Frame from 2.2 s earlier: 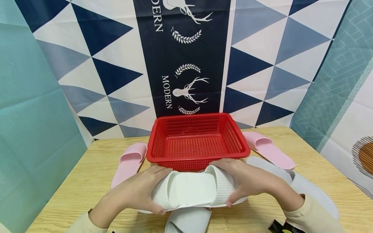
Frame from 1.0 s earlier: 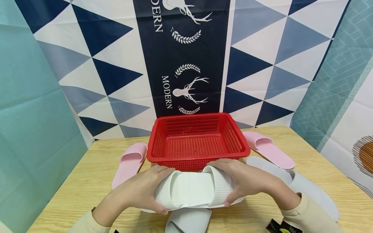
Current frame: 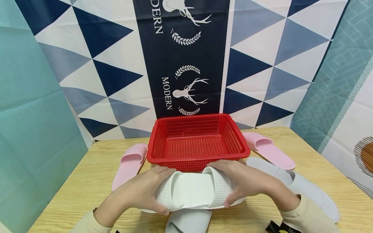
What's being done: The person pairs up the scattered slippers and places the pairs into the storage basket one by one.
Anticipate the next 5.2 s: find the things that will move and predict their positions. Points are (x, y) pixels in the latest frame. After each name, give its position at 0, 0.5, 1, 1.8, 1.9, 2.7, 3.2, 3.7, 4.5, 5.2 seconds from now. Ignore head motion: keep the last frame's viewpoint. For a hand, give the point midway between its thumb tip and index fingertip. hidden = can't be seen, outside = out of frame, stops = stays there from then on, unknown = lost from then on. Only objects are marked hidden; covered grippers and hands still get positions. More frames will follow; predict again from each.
left hand: (178, 192) (179, 191) (179, 192) (181, 191) (181, 191) (182, 192) (182, 192) (183, 192) (187, 190) (188, 189)

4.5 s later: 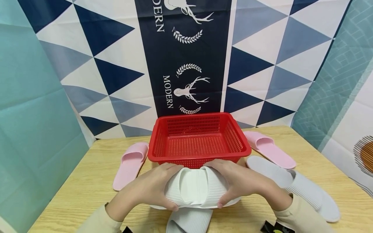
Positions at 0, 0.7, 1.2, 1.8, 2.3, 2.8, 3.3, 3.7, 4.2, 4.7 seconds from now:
left hand: (188, 188) (190, 188) (191, 188) (193, 187) (194, 186) (193, 185) (187, 183) (178, 182) (170, 177) (166, 176)

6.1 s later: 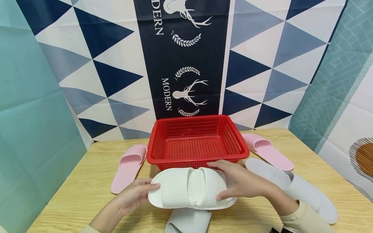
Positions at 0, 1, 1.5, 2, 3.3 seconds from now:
pair of white slippers: (193, 188) (190, 184) (190, 184) (190, 184) (198, 179)
left hand: (169, 185) (164, 183) (164, 183) (165, 180) (163, 167)
right hand: (216, 181) (232, 175) unknown

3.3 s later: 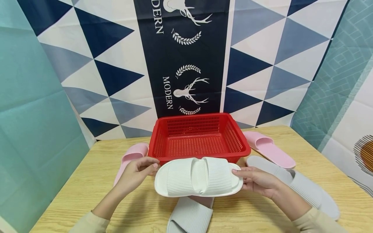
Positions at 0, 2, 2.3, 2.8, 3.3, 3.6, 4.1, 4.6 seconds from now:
pair of white slippers: (199, 177) (202, 182) (202, 181) (200, 177) (198, 167) (199, 160) (200, 153) (200, 143)
left hand: (164, 165) (159, 139) stops
right hand: (238, 173) (240, 173) (240, 172) (239, 168) (238, 157) (239, 152) (239, 143) (237, 135)

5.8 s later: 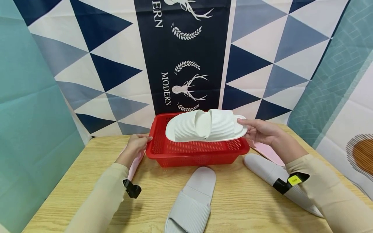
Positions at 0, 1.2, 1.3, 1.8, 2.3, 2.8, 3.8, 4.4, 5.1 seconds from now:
pair of white slippers: (205, 126) (198, 120) (198, 120) (195, 118) (192, 118) (190, 119) (187, 125) (185, 126) (189, 129)
right hand: (243, 121) (231, 113) (230, 112) (224, 110) (221, 109) (216, 110) (210, 115) (207, 115) (217, 115)

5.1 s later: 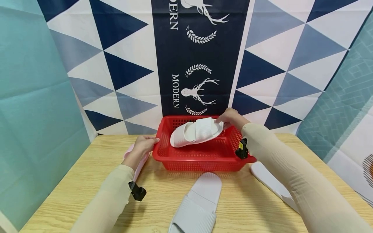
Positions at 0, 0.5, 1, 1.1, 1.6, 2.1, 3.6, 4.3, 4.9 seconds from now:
pair of white slippers: (196, 132) (198, 134) (200, 135) (200, 135) (200, 136) (202, 140) stops
left hand: (164, 139) (164, 139) (164, 139) (164, 139) (164, 139) (164, 139) (160, 148) (166, 166) (183, 185)
right hand: (226, 120) (227, 124) (229, 126) (229, 126) (229, 127) (229, 126) (239, 129) (260, 139) (281, 157)

